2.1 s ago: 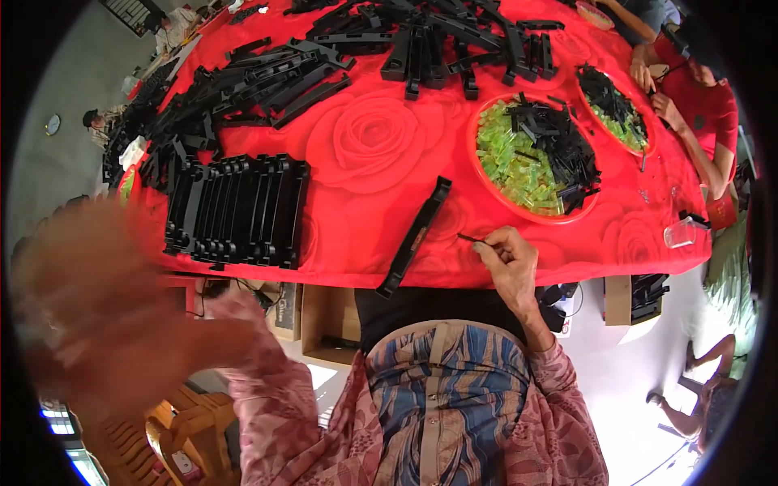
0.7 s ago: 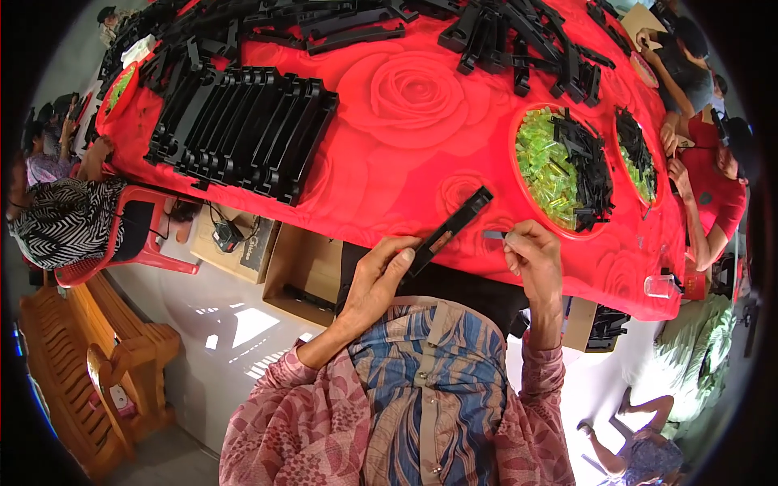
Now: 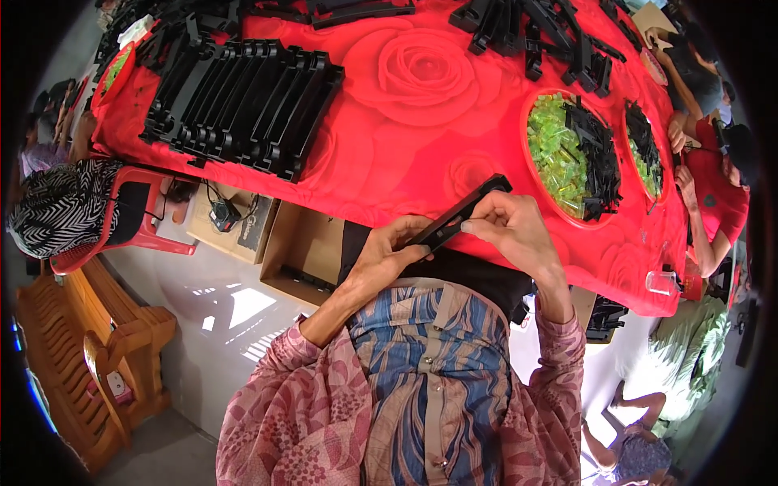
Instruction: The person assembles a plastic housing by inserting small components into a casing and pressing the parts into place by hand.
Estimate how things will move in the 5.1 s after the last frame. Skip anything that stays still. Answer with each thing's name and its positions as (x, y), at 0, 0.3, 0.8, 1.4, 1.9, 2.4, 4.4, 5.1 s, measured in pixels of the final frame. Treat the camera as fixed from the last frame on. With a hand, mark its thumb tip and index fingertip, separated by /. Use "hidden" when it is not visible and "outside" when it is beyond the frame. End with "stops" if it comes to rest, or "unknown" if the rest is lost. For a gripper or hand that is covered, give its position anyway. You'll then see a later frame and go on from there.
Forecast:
long black plastic casing: (455, 219) (454, 220) (453, 221) (456, 222) (457, 224) (455, 222) (438, 241) (462, 247)
left hand: (424, 251)/(432, 228) (426, 253)/(434, 230) (426, 254)/(436, 230) (427, 254)/(436, 230) (426, 256)/(436, 234) (423, 254)/(434, 235) (414, 254)/(406, 251) (436, 259)/(436, 255)
right hand: (468, 225)/(475, 223) (466, 231)/(473, 230) (463, 234)/(470, 233) (470, 224)/(480, 227) (465, 231)/(472, 234) (464, 232)/(472, 230) (457, 237)/(469, 211) (509, 188)/(471, 198)

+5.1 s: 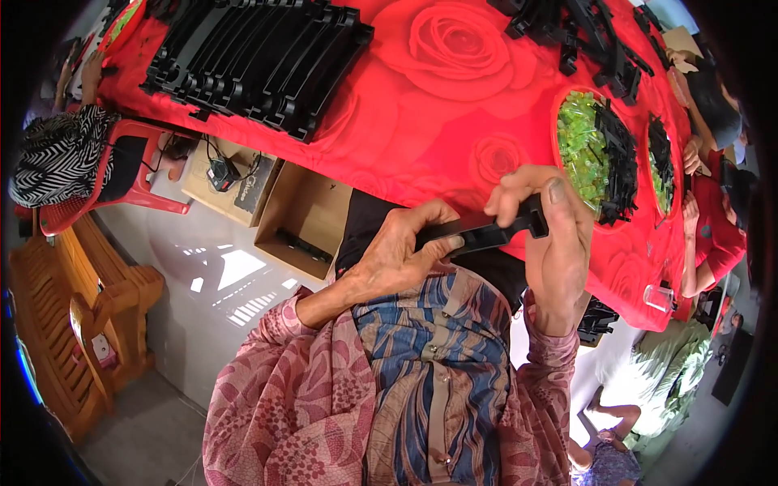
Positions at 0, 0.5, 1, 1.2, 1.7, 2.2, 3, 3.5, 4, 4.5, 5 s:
long black plastic casing: (478, 231) (479, 241) (477, 234) (468, 239) (505, 225) (496, 236) (476, 229) (473, 227) (484, 185) (474, 190) (471, 175)
left hand: (453, 241)/(452, 236) (456, 245)/(461, 237) (450, 242)/(453, 231) (443, 247)/(447, 241) (468, 234)/(469, 229) (470, 241)/(473, 229) (455, 239)/(468, 215) (451, 234)/(463, 208) (445, 216)/(439, 202) (459, 208)/(460, 177) (477, 200)/(474, 171)
right hand: (551, 179)/(508, 182) (542, 192)/(500, 208) (508, 208)/(499, 202) (481, 214)/(490, 200) (558, 173)/(536, 170) (557, 182)/(532, 185) (507, 242)/(509, 220) (495, 241)/(500, 223) (514, 220)/(518, 205) (512, 222)/(519, 206) (481, 218)/(491, 205)

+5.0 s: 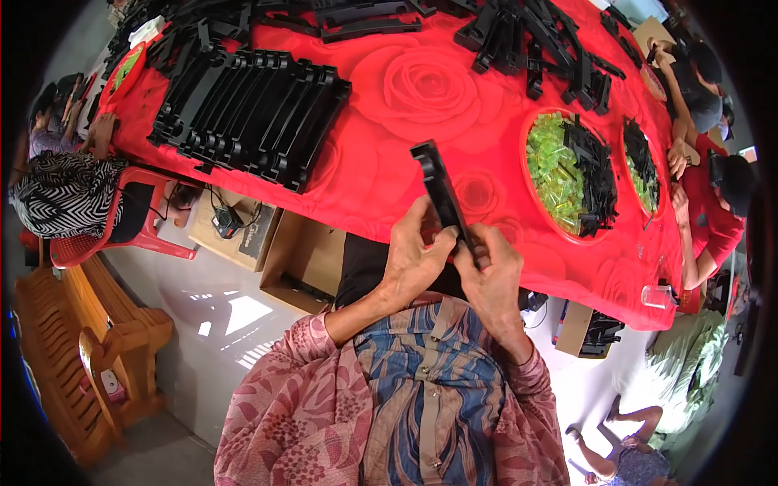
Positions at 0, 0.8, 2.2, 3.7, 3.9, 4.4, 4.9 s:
long black plastic casing: (447, 209) (455, 211) (455, 220) (433, 227) (430, 229) (424, 219) (429, 229)
left hand: (454, 231)/(449, 205) (452, 229)/(446, 196) (462, 177)/(453, 144) (442, 158)/(449, 174) (430, 145)/(443, 162) (436, 141)/(442, 158) (451, 158)/(452, 178)
right hand: (461, 247)/(469, 235) (465, 235)/(476, 206) (457, 234)/(447, 231) (434, 244)/(443, 213) (444, 254)/(467, 215) (406, 261)/(424, 222) (414, 265)/(428, 236)

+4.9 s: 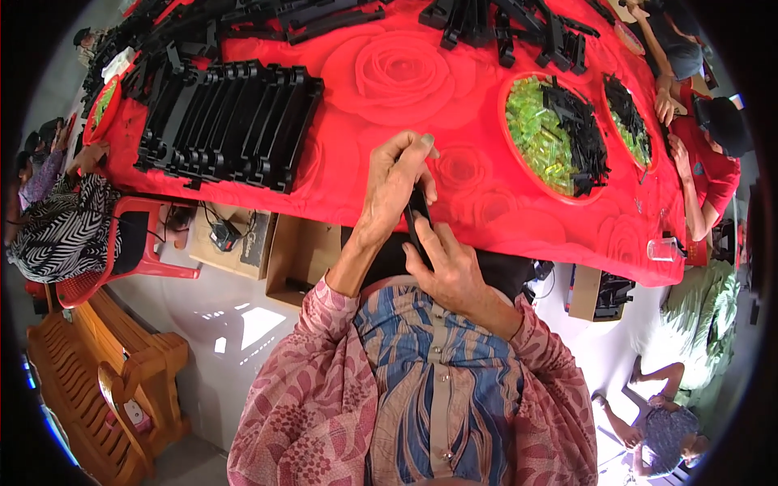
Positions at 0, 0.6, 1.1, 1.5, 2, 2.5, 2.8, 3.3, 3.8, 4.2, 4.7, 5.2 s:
long black plastic casing: (418, 211) (422, 223) (433, 222) (456, 208) (458, 213) (456, 212) (462, 217) (454, 212) (465, 224) (464, 229) stops
left hand: (429, 138)/(434, 158) (391, 130)/(432, 140) (447, 260)/(431, 211) (445, 231)/(443, 209) (442, 229)/(447, 216) (443, 228)/(447, 217) (446, 229)/(448, 223) (443, 224)/(446, 225) (445, 232)/(449, 230) (444, 236)/(442, 229) (445, 238)/(444, 232) (453, 241)/(447, 233)
right hand: (410, 249)/(419, 219) (430, 227)/(425, 213) (450, 226)/(455, 221) (465, 224)/(471, 220) (466, 237)/(461, 216) (463, 234)/(465, 226) (466, 237)/(470, 229) (505, 208)/(510, 182) (501, 147)/(497, 193) (506, 163)/(494, 204) (498, 176)/(491, 216) (499, 179)/(492, 219)

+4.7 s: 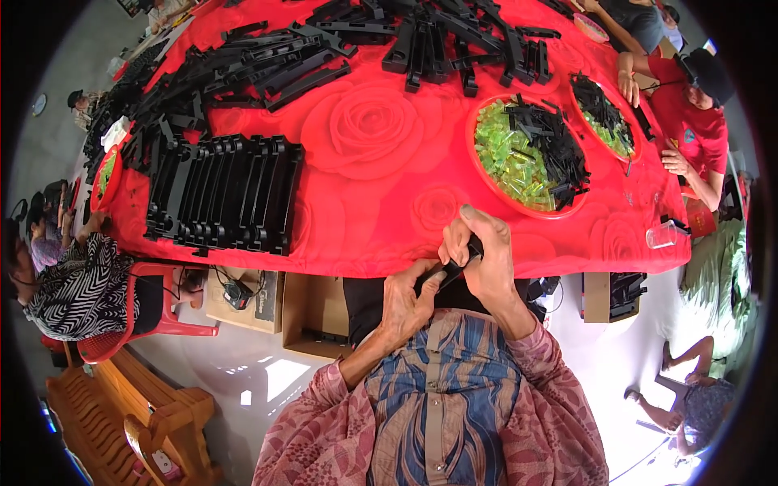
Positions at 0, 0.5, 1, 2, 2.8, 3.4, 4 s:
long black plastic casing: (449, 270) (449, 269) (448, 273) (427, 250) (440, 249) (440, 229) (447, 237)
left hand: (437, 274)/(435, 268) (444, 276)/(438, 268) (445, 277)/(436, 274) (415, 230)/(437, 244) (435, 271)/(450, 262) (429, 263)/(437, 256) (430, 271)/(427, 251)
right hand: (469, 209)/(468, 249) (469, 213)/(469, 252) (461, 226)/(464, 261) (416, 160)/(420, 183) (426, 169)/(430, 204) (465, 230)/(469, 210) (446, 257)/(450, 246)

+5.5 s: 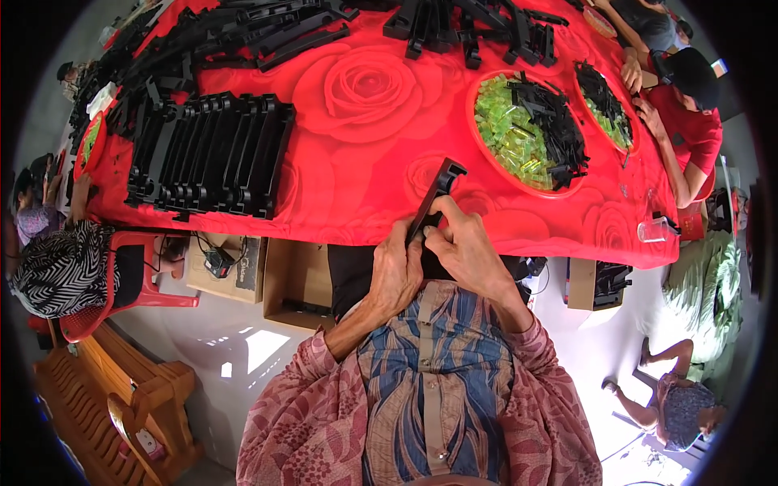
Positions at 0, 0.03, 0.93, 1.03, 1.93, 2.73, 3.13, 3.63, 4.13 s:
long black plastic casing: (428, 205) (428, 206) (426, 209) (425, 210) (425, 214) (426, 183) (424, 161) (432, 150) (437, 145)
left hand: (414, 239)/(414, 219) (414, 239)/(414, 218) (414, 232)/(417, 220) (414, 231)/(417, 221) (420, 227)/(419, 229) (417, 203)/(412, 195) (415, 189)/(406, 173) (424, 187)/(418, 165) (421, 179)/(419, 174)
right hand: (435, 231)/(437, 218) (435, 233)/(437, 218) (428, 243)/(435, 223) (427, 244)/(434, 225) (430, 232)/(435, 213) (425, 193)/(422, 193) (421, 170)/(418, 176) (434, 159)/(432, 163) (433, 149)/(440, 146)

